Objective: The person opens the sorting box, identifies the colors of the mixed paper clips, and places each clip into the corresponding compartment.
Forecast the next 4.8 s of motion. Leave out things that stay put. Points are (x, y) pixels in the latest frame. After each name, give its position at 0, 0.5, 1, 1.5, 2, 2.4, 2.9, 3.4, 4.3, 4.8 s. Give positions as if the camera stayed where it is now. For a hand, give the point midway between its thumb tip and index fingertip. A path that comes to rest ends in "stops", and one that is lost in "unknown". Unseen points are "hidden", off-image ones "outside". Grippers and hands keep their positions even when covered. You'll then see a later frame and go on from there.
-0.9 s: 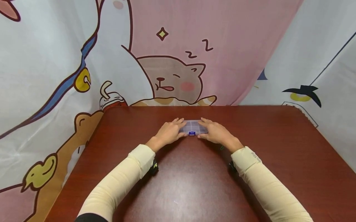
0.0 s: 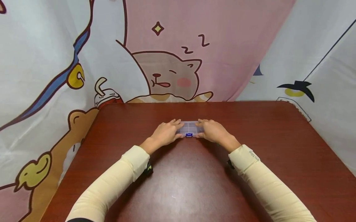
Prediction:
left hand: (187, 130) (187, 128) (188, 128) (188, 128) (188, 128) (187, 128) (188, 128) (188, 131) (183, 127) (180, 128)

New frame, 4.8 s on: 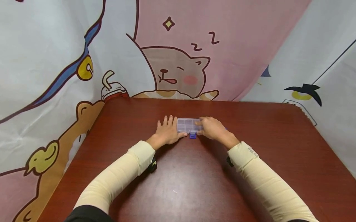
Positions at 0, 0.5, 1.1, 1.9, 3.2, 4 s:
right hand: (200, 128) (200, 127) (201, 112) (202, 111) (203, 104) (239, 120)

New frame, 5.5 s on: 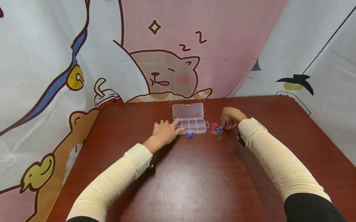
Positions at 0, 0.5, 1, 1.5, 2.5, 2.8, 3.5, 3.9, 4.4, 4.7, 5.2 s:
blue paper clip: (221, 127) (221, 127) (220, 127) (215, 123) (201, 123) stops
right hand: (226, 128) (227, 127) (226, 128) (219, 122) (207, 120) (208, 119) (228, 119) (234, 126) (226, 130) stops

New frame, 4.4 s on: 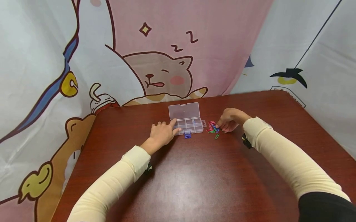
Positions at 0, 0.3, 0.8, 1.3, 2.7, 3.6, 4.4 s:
blue paper clip: (218, 129) (218, 129) (217, 128) (211, 121) (198, 122) stops
right hand: (222, 128) (222, 129) (222, 127) (216, 120) (204, 117) (225, 128) (222, 136)

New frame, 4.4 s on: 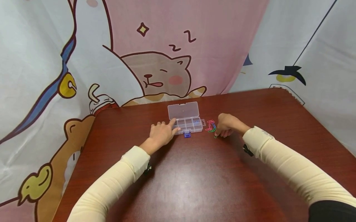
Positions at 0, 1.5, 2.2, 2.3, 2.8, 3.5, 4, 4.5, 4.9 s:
green paper clip: (216, 136) (197, 125) (198, 128) (198, 128) (198, 128) (198, 128) (198, 128) (198, 128) hidden
red paper clip: (211, 121) (211, 121) (211, 121) (211, 121) (211, 121) (211, 121) (211, 122) (209, 118) (200, 118)
right hand: (222, 135) (204, 123) (207, 122) (209, 121) (221, 122) (219, 122) (218, 124) (215, 121) (204, 119)

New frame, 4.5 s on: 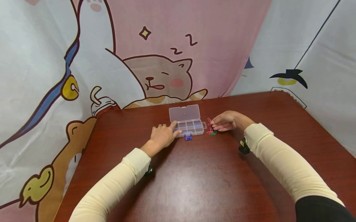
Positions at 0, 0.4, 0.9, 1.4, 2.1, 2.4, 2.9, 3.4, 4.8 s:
red paper clip: (210, 121) (201, 120) (195, 121) (192, 124) (192, 128) stops
red paper clip: (212, 127) (212, 127) (212, 127) (212, 127) (212, 127) (212, 127) (212, 127) (212, 127) (207, 118)
right hand: (216, 123) (205, 122) (199, 123) (197, 126) (198, 126) (199, 124) (212, 117) (216, 118) (211, 120)

